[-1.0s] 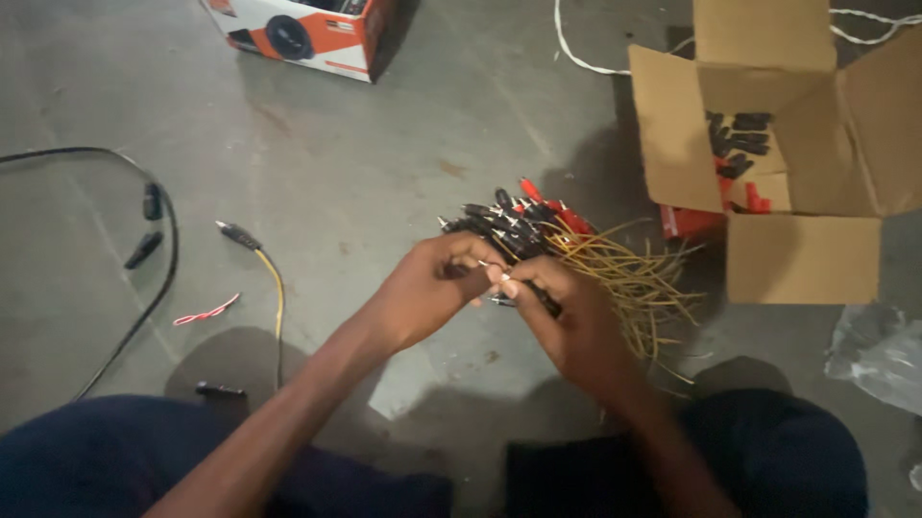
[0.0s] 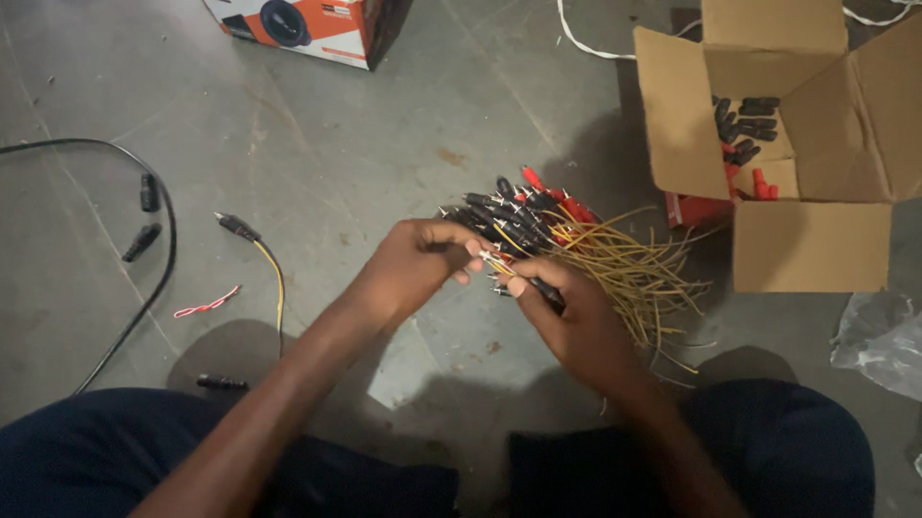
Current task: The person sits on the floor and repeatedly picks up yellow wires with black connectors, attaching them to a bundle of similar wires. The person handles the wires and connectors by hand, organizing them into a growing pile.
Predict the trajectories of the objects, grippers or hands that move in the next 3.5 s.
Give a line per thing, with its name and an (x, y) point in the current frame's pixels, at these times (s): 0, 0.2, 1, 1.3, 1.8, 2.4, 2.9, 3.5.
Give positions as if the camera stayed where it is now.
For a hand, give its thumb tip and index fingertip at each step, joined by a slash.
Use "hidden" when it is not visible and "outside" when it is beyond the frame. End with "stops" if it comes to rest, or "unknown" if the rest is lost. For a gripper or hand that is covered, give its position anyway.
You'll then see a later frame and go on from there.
yellow wire with black connector: (539, 288) (528, 282) (523, 282) (523, 285) (513, 290) (513, 292) (514, 288) (559, 226)
left hand: (474, 256)/(488, 258) (468, 253)/(483, 257) (498, 267)/(508, 272) (506, 275)/(512, 277) (483, 291)/(501, 282) (477, 298)/(492, 292) (485, 288)/(501, 272) (262, 207)/(223, 209)
right hand: (512, 291)/(504, 281) (525, 302)/(515, 266) (527, 297)/(526, 287) (541, 280)/(536, 315) (523, 300)/(525, 287) (514, 301)/(508, 296) (526, 285)/(524, 327) (573, 250)/(577, 224)

